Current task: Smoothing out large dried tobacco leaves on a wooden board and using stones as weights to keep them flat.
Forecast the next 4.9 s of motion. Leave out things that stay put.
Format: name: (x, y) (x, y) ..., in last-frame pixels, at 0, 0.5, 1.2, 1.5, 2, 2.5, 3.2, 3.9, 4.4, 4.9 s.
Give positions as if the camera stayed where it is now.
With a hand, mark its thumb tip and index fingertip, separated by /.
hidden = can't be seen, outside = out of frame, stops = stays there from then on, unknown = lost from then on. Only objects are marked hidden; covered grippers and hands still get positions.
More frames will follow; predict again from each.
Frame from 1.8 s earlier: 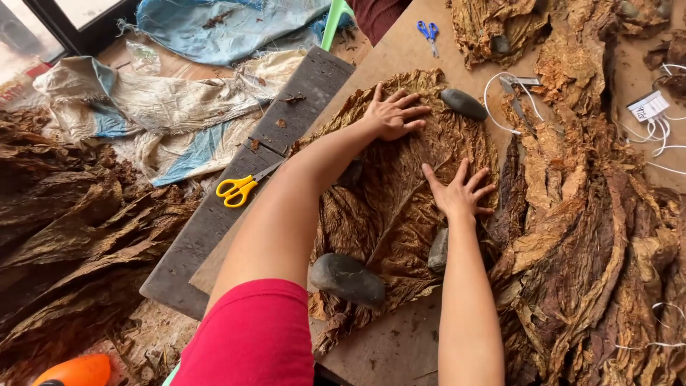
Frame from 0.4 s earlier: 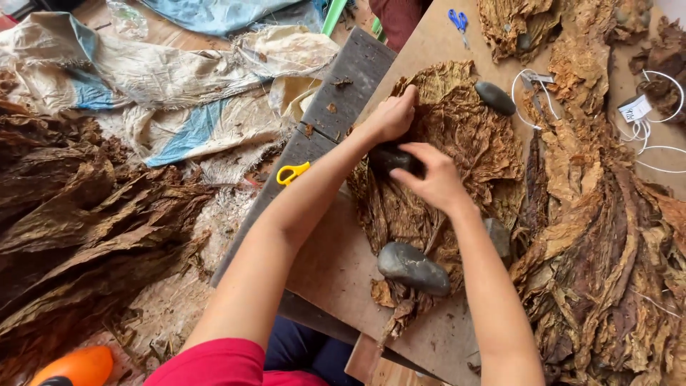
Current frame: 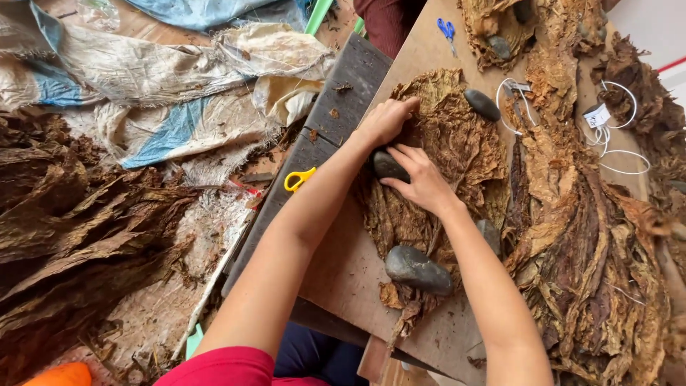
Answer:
dark wedge-shaped stone: (390, 165) (416, 134) (423, 137) stops
angular grey-green stone: (488, 236) (488, 236) (488, 236) (488, 236) (471, 254) (482, 254) (494, 179) (510, 185) stops
broad dried tobacco leaf: (445, 177) (448, 176) (453, 170) (444, 197) (412, 171) (437, 177) (455, 184) stops
left hand: (409, 117)/(418, 110) (409, 112)/(413, 92) (405, 87)/(399, 93) (424, 108)/(443, 96) (440, 254)/(484, 243) (461, 274)/(492, 249) (495, 197)/(496, 170) (437, 219)/(449, 188) (437, 236)/(452, 188) (431, 222)/(441, 175)
right hand: (382, 180)/(388, 148) (409, 148)/(417, 118) (395, 260)/(375, 228) (524, 214)/(537, 195) (483, 180)/(478, 174) (499, 200)/(488, 185) (487, 204)/(522, 180) (523, 195)/(533, 181) (451, 214)/(468, 196) (453, 207)/(470, 192)

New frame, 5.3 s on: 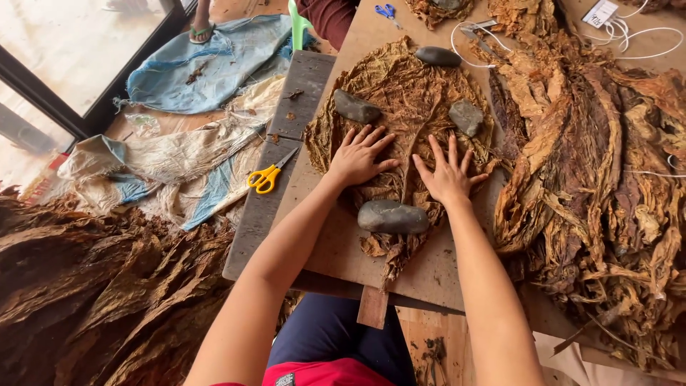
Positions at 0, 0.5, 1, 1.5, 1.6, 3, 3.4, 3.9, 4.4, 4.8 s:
long dried tobacco leaf: hidden hidden (661, 194) (645, 153) (646, 148) (579, 111) (541, 99) (473, 59) (434, 106) (441, 114)
left hand: (400, 164)/(394, 134) (400, 162)/(396, 133) (396, 163)/(391, 132) (393, 160)/(389, 130) (394, 159)/(389, 129) (401, 160)/(395, 130) (398, 159)/(392, 129) (397, 159)/(392, 134) (395, 160)/(390, 134) (393, 150)/(396, 128)
right hand: (414, 154)/(431, 138) (414, 150)/(433, 137) (608, 179)/(623, 183) (605, 172)/(618, 178) (609, 176)/(614, 185) (582, 112)/(570, 98) (539, 103)/(539, 103) (490, 100)/(489, 102) (462, 133)/(445, 131) (461, 129)/(439, 123)

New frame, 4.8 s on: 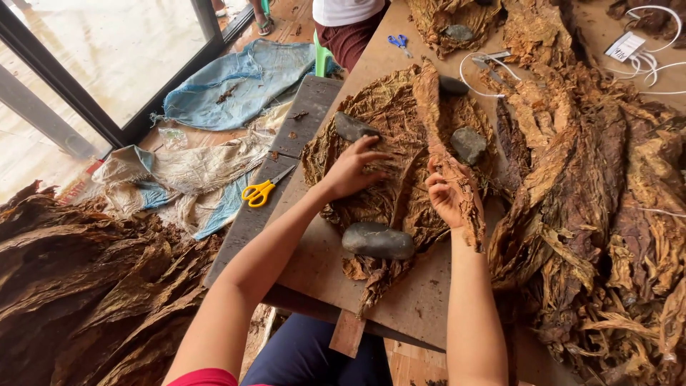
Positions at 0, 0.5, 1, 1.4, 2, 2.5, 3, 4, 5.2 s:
long dried tobacco leaf: (439, 145) (424, 156) (395, 203) (414, 174) (420, 162) (426, 175) (426, 178) (410, 183) (457, 88)
left hand: (389, 177)/(393, 156) (400, 133)/(406, 148) (394, 124)/(402, 112) (411, 139)/(412, 137) (417, 166)/(416, 154) (410, 135)/(415, 146) (417, 171)/(413, 156) (410, 135)/(407, 134) (457, 110)/(455, 103)
right hand: (459, 161)/(439, 153) (435, 165)/(421, 168) (413, 212)/(395, 199) (413, 167)/(422, 155) (439, 159)/(445, 157) (487, 136)/(463, 143) (442, 148)/(462, 138) (426, 149)/(430, 153) (457, 88)/(454, 98)

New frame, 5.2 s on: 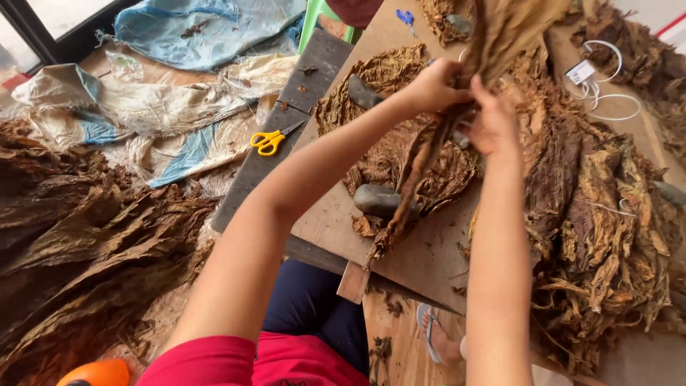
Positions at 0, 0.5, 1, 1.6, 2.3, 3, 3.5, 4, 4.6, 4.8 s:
large oblong grey stone: (383, 202) (383, 202) (383, 202) (383, 202) (383, 202) (383, 202) (383, 202) (393, 188) (492, 153) (470, 146)
long dried tobacco leaf: (472, 75) (430, 119) (425, 117) (421, 112) (417, 131) (424, 129) (393, 114) (402, 108) (420, 111) (423, 121)
left hand: (466, 97)/(465, 90) (407, 105)/(385, 74) (394, 136)/(413, 132) (406, 147)/(399, 106) (385, 150)/(407, 136) (404, 126)/(403, 102) (375, 135)/(375, 92) (359, 125)/(384, 86) (411, 143)/(407, 97) (423, 174)/(411, 123)
right hand: (474, 75)/(467, 84) (466, 136)/(487, 144) (424, 135)/(436, 121) (429, 135)/(445, 118) (421, 185)/(431, 152) (443, 182)/(453, 160) (430, 202)/(422, 196) (396, 208)/(401, 183) (501, 164)/(464, 134) (480, 147)/(452, 137)

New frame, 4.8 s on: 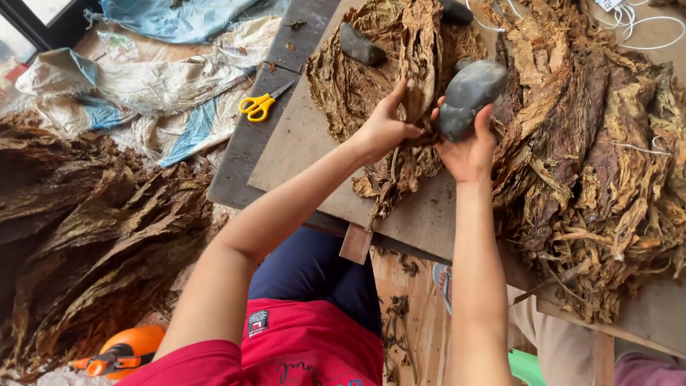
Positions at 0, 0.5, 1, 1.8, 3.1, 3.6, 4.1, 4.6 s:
dark wedge-shaped stone: (360, 45) (360, 45) (360, 45) (360, 45) outside (351, 64) (349, 74) (349, 74)
large oblong grey stone: (472, 99) (407, 127) (400, 166) stops
long dried tobacco leaf: (418, 75) (417, 80) (404, 65) (404, 68) (384, 88) (390, 99) (408, 99) (427, 98)
left hand: (422, 136)/(406, 79) (388, 157)/(394, 98) (402, 62)/(387, 75) (369, 57)/(376, 49) (363, 80)/(369, 65) (356, 92)/(359, 63) (329, 70)/(342, 29) (428, 128)/(425, 90)
right hand: (486, 99)/(456, 90) (394, 144)/(409, 115) (430, 62)/(430, 40) (379, 79)/(389, 60) outside (355, 85)/(355, 59) (435, 68)/(441, 62) (488, 109)/(503, 94)

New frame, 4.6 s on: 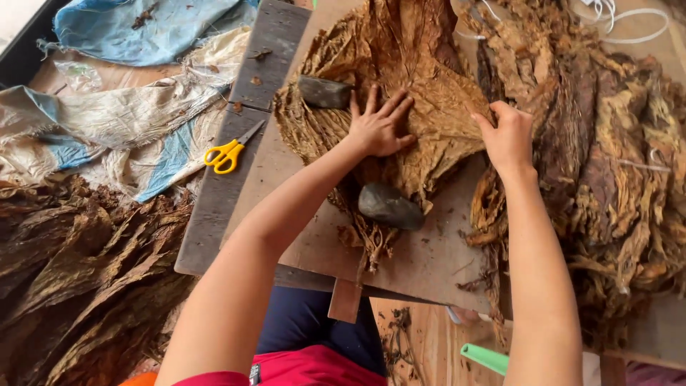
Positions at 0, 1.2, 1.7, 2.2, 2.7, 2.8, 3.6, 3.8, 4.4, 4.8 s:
angular grey-green stone: hidden (500, 86) (451, 145) (441, 140) stops
long dried tobacco leaf: (413, 113) (392, 128) (399, 113) (386, 119) (388, 120) (388, 125) (382, 135) (392, 110) (383, 133) (380, 123)
left hand: (416, 139)/(411, 97) (503, 92)/(500, 89) (426, 156)/(464, 141) (404, 121)/(411, 121) (367, 39)/(368, 42) (360, 43)/(351, 49) (395, 43)/(397, 39) outside/(383, 12) (402, 20)/(387, 32) (412, 0)/(404, 13)
right hand: (477, 118)/(492, 101) (459, 126)/(452, 131) (474, 129)/(476, 137) (485, 127)/(482, 135) (453, 73)/(452, 65) (462, 76)/(461, 76) (412, 78)/(416, 45) (450, 56)/(448, 54) (418, 12)/(417, 39) (426, 6)/(427, 16)

